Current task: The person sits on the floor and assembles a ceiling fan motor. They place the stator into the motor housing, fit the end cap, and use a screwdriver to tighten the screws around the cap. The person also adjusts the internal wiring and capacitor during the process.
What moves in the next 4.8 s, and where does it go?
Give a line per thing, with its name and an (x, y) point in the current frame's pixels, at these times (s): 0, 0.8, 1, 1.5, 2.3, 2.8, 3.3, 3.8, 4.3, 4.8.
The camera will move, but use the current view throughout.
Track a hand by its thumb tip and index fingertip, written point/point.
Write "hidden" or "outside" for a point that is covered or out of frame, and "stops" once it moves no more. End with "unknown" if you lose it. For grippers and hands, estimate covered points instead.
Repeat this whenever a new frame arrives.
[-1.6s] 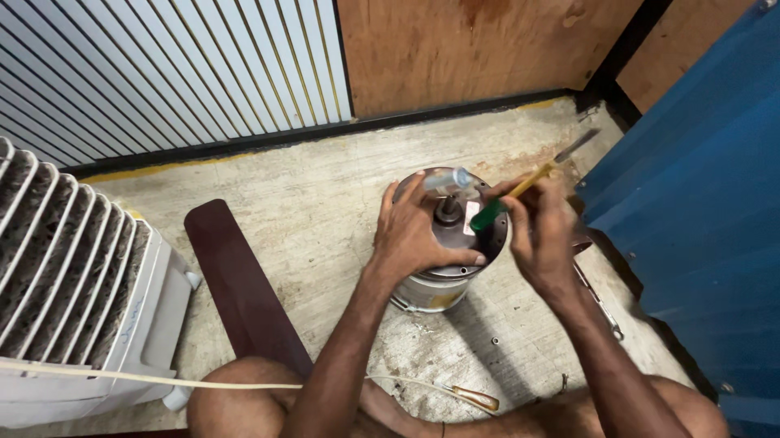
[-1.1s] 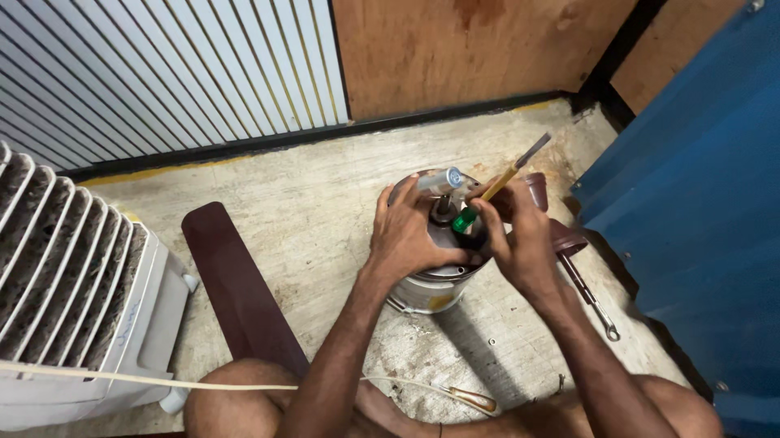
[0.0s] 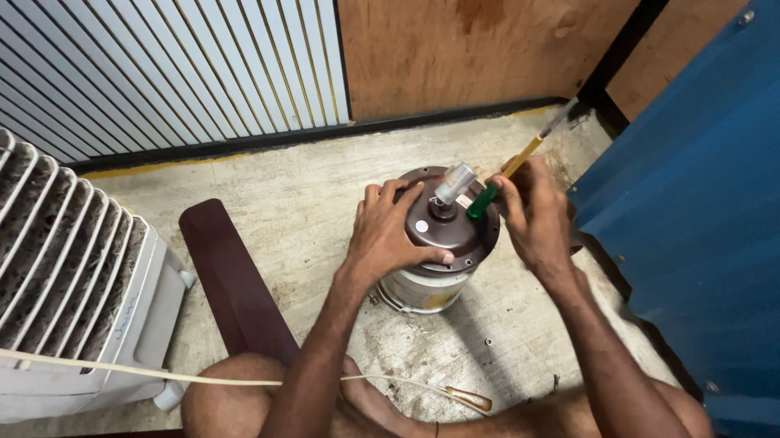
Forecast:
green-handled screwdriver with yellow shaft: (517, 162) (579, 157) (544, 173) (548, 171) (495, 193) (503, 197) (507, 185) (494, 185) (498, 189) (490, 188)
left hand: (450, 270)/(418, 188) (430, 245)/(406, 200) (392, 212)/(395, 196) (385, 206)/(378, 203) (395, 215)/(389, 199) (399, 224)/(389, 212) (393, 234)/(386, 228) (417, 294)/(406, 210) (437, 289)/(410, 210) (440, 287)/(409, 207)
right hand: (501, 176)/(508, 167) (543, 167)/(545, 167) (538, 178)/(535, 172) (526, 185)/(528, 181) (476, 208)/(480, 196) (475, 212)/(480, 200) (480, 207)/(485, 195) (465, 213)/(463, 200) (474, 203)/(479, 196) (462, 211)/(464, 200)

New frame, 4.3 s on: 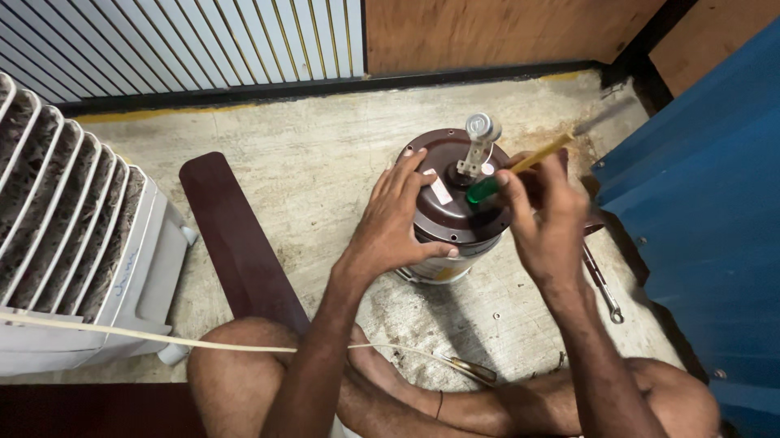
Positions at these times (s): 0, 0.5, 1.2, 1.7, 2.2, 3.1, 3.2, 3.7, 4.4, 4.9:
green-handled screwdriver with yellow shaft: (536, 157) (526, 156) (551, 155) (561, 156) (575, 156) (569, 143) (568, 142) (574, 145) (567, 143) (601, 159)
left hand: (454, 261)/(431, 175) (457, 259)/(431, 172) (441, 236)/(421, 184) (408, 188)/(394, 173) (406, 183)/(394, 172) (405, 183)/(396, 173) (404, 183)/(396, 173) (403, 181)/(395, 171) (423, 191)/(420, 155) (459, 221)/(428, 158)
right hand: (508, 171)/(513, 163) (493, 179)/(495, 167) (507, 174)/(509, 166) (526, 170)/(526, 166) (535, 168)/(537, 156) (531, 165)/(535, 153) (530, 166)/(533, 156) (537, 165)/(542, 153) (545, 158)/(546, 154) (571, 168)/(569, 164)

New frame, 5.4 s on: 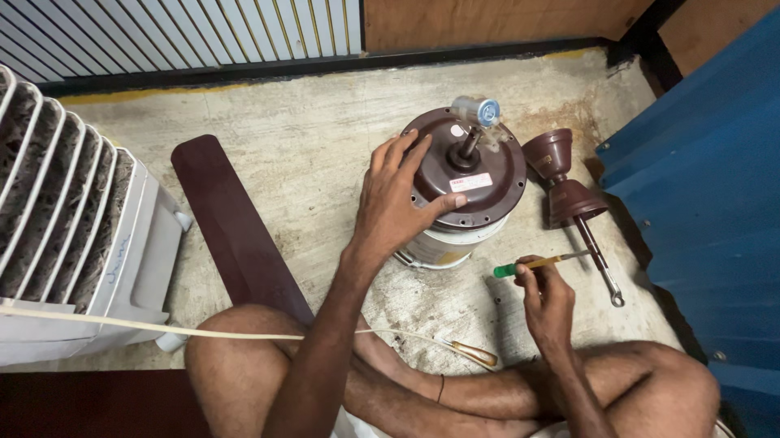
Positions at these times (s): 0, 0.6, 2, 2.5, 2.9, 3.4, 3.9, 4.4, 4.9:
green-handled screwdriver with yellow shaft: (541, 262) (558, 250) (593, 205) (661, 155) (604, 135) (585, 121) (582, 122) (597, 129) (533, 184)
left hand: (466, 207)/(425, 143) (467, 206)/(426, 142) (465, 207)/(426, 143) (472, 206)/(422, 149) (431, 183)/(424, 179) (452, 191)/(423, 147) (432, 187)/(418, 145) (416, 174)/(409, 163) (397, 148)/(395, 159)
right hand: (522, 267)/(523, 260) (535, 253)/(537, 245) (569, 218)/(574, 201) (618, 152)/(618, 150) (553, 147)/(554, 135) (541, 144)/(540, 134) (547, 131)/(538, 120) (565, 135)/(553, 132) (516, 164)/(519, 180)

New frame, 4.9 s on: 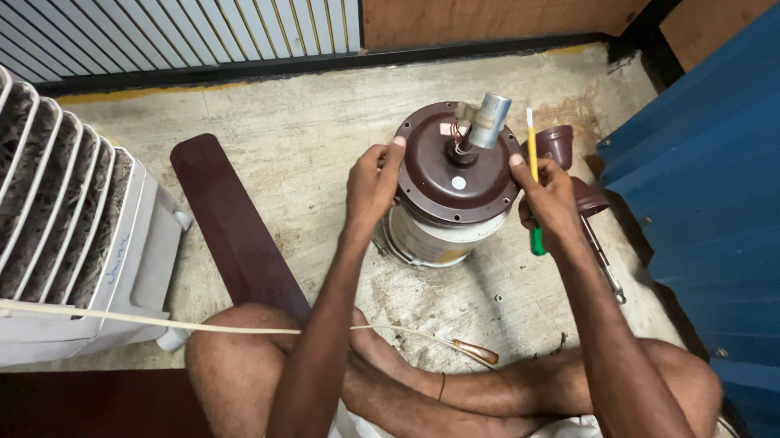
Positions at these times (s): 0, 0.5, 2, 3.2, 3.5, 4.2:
green-handled screwdriver with yellow shaft: (534, 180) (516, 128) (491, 98) (526, 136) (521, 138) (560, 149)
left hand: (399, 144)/(397, 156) (414, 102)/(403, 138) (432, 107)/(440, 101) (428, 109)/(404, 138) (415, 106)/(396, 149) (411, 122)/(421, 137)
right hand: (517, 160)/(520, 176) (516, 124)/(514, 150) (517, 126)/(512, 136) (517, 137)/(519, 153) (515, 135)/(511, 158) (541, 128)/(523, 144)

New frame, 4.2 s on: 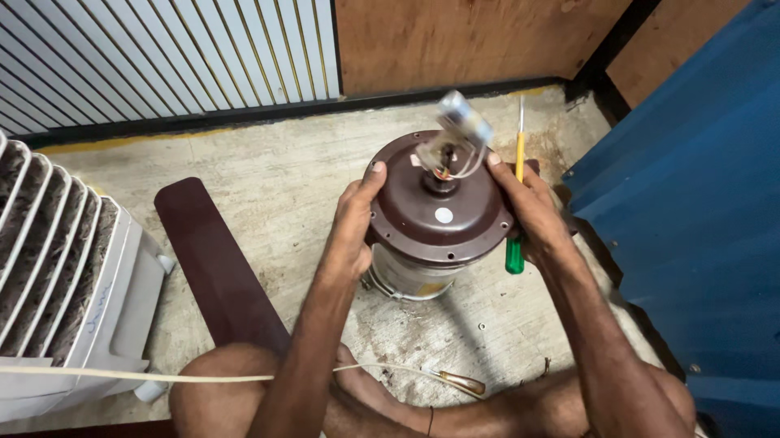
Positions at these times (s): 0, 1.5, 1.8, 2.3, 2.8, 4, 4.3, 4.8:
maroon ceiling fan motor with capacitor: (439, 197) (446, 207) (451, 209) (451, 210) (444, 199) (435, 216) (439, 221) (438, 213)
green-handled screwdriver with yellow shaft: (519, 183) (509, 187) (514, 189) (513, 176) (513, 207) (503, 267) (522, 254) (520, 291)
left hand: (378, 167)/(390, 178) (384, 164)/(400, 175) (390, 167)/(407, 196) (386, 174)/(410, 193) (387, 178)/(401, 206) (428, 174)/(428, 157) (425, 168)/(412, 165) (395, 171)/(386, 170)
right hand: (499, 165)/(486, 180) (505, 165)/(480, 178) (505, 159)/(483, 188) (503, 161)/(489, 187) (500, 178)/(489, 203) (475, 255)/(487, 243) (508, 230)/(497, 234) (523, 302)/(525, 285)

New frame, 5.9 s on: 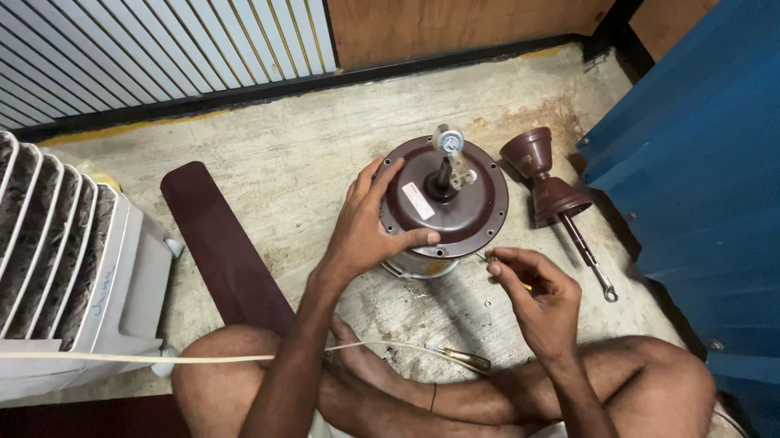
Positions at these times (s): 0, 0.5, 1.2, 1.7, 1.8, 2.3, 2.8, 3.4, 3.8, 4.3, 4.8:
maroon ceiling fan motor with capacitor: (441, 197) (441, 196) (440, 192) (435, 185) (433, 182) (429, 189) stops
small metal screw: (487, 257) (496, 250) (508, 240) (489, 235) (486, 228) (495, 225) (484, 251) (501, 229) (504, 214) (492, 229) (457, 239)
left hand: (438, 246)/(399, 165) (403, 201)/(368, 157) (401, 211)/(381, 147) (437, 266)/(395, 157) (436, 266)/(394, 155) (417, 264)/(388, 149) (410, 263)/(390, 151) (409, 264)/(378, 150) (399, 247)/(367, 144) (401, 258)/(373, 155) (410, 266)/(374, 153)
right hand: (498, 271)/(499, 253) (503, 232)/(509, 218) (521, 241)/(522, 240) (498, 236)/(507, 229) (496, 229)/(505, 220) (504, 222)/(510, 217) (487, 251)/(498, 246) (508, 228)/(516, 224) (513, 211)/(517, 205) (501, 227)/(505, 221) (459, 245)/(464, 232)

